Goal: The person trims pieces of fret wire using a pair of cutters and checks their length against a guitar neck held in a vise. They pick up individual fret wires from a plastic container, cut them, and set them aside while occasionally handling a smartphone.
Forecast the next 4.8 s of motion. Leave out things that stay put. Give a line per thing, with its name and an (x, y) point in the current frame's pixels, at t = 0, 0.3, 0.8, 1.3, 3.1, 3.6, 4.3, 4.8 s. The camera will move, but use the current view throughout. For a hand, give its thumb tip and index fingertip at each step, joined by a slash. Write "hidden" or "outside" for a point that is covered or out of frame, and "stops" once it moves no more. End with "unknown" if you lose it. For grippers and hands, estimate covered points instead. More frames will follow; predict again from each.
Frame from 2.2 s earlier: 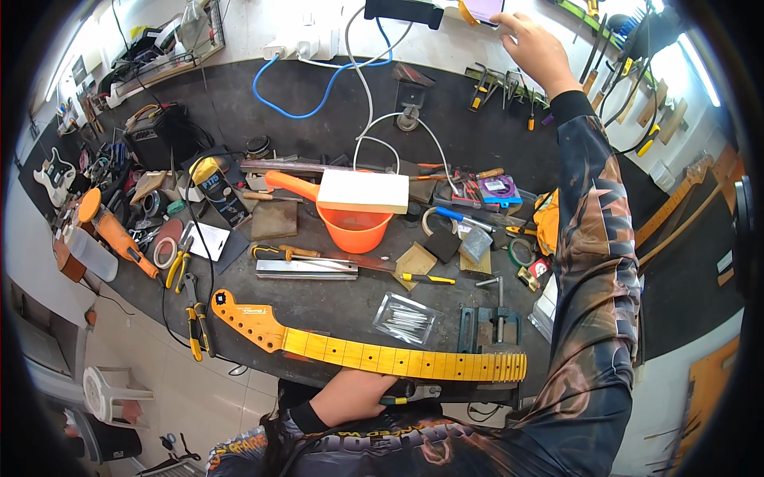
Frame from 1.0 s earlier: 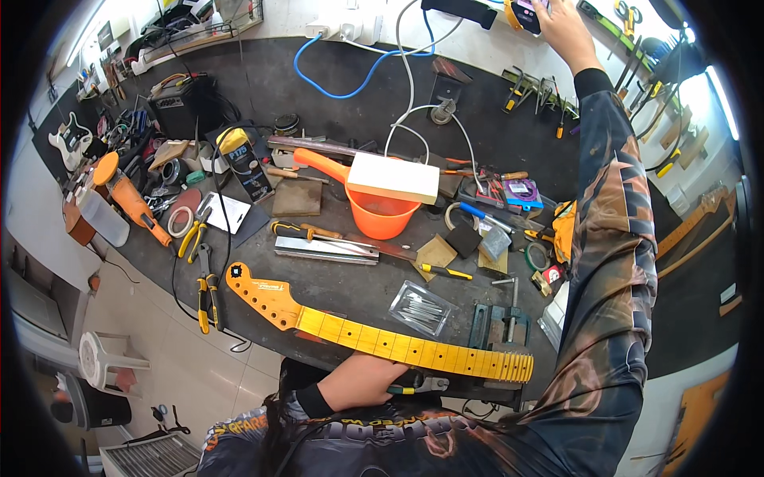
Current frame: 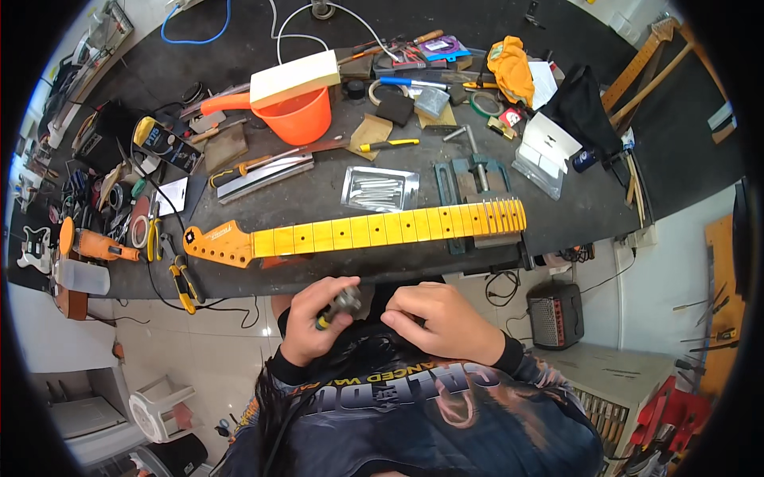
green and yellow handled fret nippers: (338, 306) (291, 311) (299, 312) (282, 306) (329, 309) (343, 310) (340, 313) (296, 309)
short silver fret wire: hidden hidden hidden (360, 153) (365, 274) (363, 278) stops
left hand: (353, 313)/(355, 283) (318, 334)/(322, 298) (331, 341)/(321, 298) (316, 328)/(304, 278) (338, 327)/(324, 293) (350, 329)/(333, 287) (350, 331)/(334, 291) (312, 316)/(311, 319)
right hand: (389, 319)/(399, 317) (431, 222)/(433, 217) (378, 184)/(381, 178) (366, 158)/(374, 152) (370, 280)/(369, 274) (368, 286)/(365, 281) (367, 287)/(364, 282) (361, 285)/(358, 280)

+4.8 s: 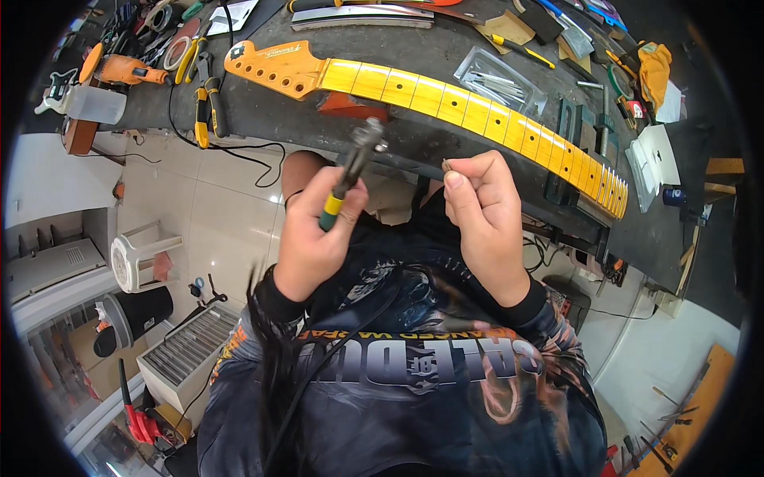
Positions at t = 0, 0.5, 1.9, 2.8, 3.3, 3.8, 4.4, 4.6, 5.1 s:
green and yellow handled fret nippers: (351, 172) (351, 185) (328, 279) stops
yellow and black end cutters: (208, 97) (208, 97) (181, 90) (338, 218) (348, 223) (347, 225) (346, 234) (340, 229) (200, 119)
short silver fret wire: (446, 167) (440, 173) (446, 190) (422, 221) (427, 224) (424, 227) (405, 223) (393, 215) (405, 225)
left hand: (365, 190)/(359, 194) (374, 207)/(360, 199) (181, 109)/(188, 104) (301, 226)/(322, 170) (304, 222)/(323, 171) (302, 226)/(319, 174) (329, 246)/(328, 219) (323, 240)/(317, 228) (217, 134)/(204, 128)
right hand: (449, 177)/(447, 169) (449, 182)/(435, 180) (453, 197)/(462, 195) (433, 232)/(436, 227) (437, 236)/(439, 229) (434, 237)/(436, 231) (414, 227)/(421, 226) (403, 219)/(412, 221) (407, 226)/(404, 223)

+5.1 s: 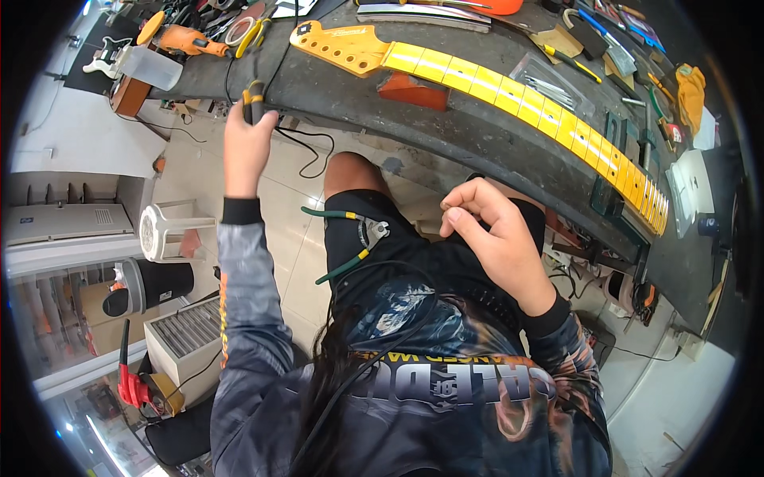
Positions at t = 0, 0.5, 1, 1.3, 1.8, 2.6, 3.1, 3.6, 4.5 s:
green and yellow handled fret nippers: (361, 233) (361, 233) (352, 229) (354, 230) (332, 220) (290, 192) (523, 163) (545, 168) (567, 181)
yellow and black end cutters: (253, 91) (265, 77) stops
short silver fret wire: (449, 213) (465, 219) (480, 202) (483, 197) (478, 200) (522, 205) (544, 222) (567, 241) (624, 229)
left hand: (268, 108)/(255, 102) (359, 260)/(357, 205) (350, 268)/(333, 203) (346, 272)/(335, 202) (332, 244)/(332, 201) (321, 199)/(316, 182) (546, 245)/(541, 200) (573, 255)/(570, 210) (585, 244)/(590, 190)
right hand: (451, 214)/(448, 211) (466, 213)/(466, 210) (491, 186)/(481, 195) (497, 183)/(487, 192) (493, 184)/(483, 188) (519, 204)/(514, 199) (545, 239)/(545, 210) (542, 277)/(586, 224) (610, 260)/(641, 206)

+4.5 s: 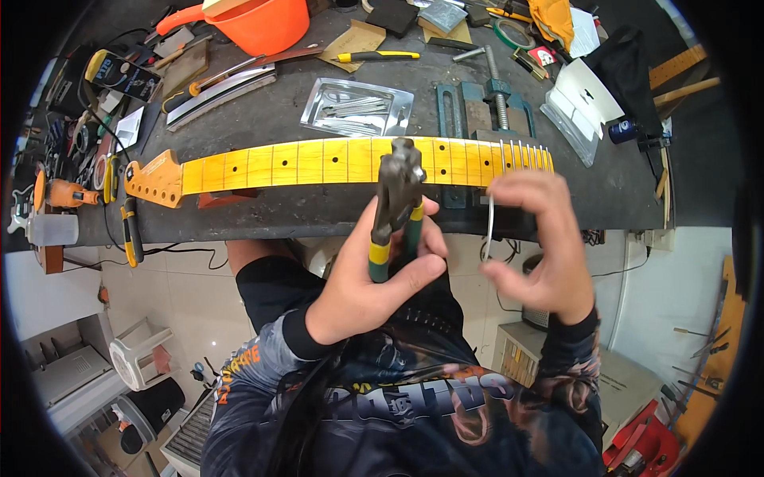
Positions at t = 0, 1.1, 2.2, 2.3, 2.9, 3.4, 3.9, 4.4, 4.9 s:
green and yellow handled fret nippers: (396, 209) (445, 298) (446, 298) (445, 298) (346, 219) (289, 248) (327, 266) (333, 272) (331, 274)
short silver fret wire: (489, 227) (500, 169) (502, 169) (495, 175) (433, 227) (347, 269) (349, 245) (357, 242) (354, 239)
left hand: (439, 271)/(430, 203) (409, 304)/(437, 252) (407, 305)/(437, 251) (408, 304)/(438, 250) (382, 267)/(374, 223) (350, 296)/(325, 248) (316, 298)/(308, 239) (316, 309)/(312, 240) (327, 302)/(315, 246)
right hand: (488, 263)/(500, 195) (514, 199)/(504, 145) (515, 199)/(505, 144) unknown

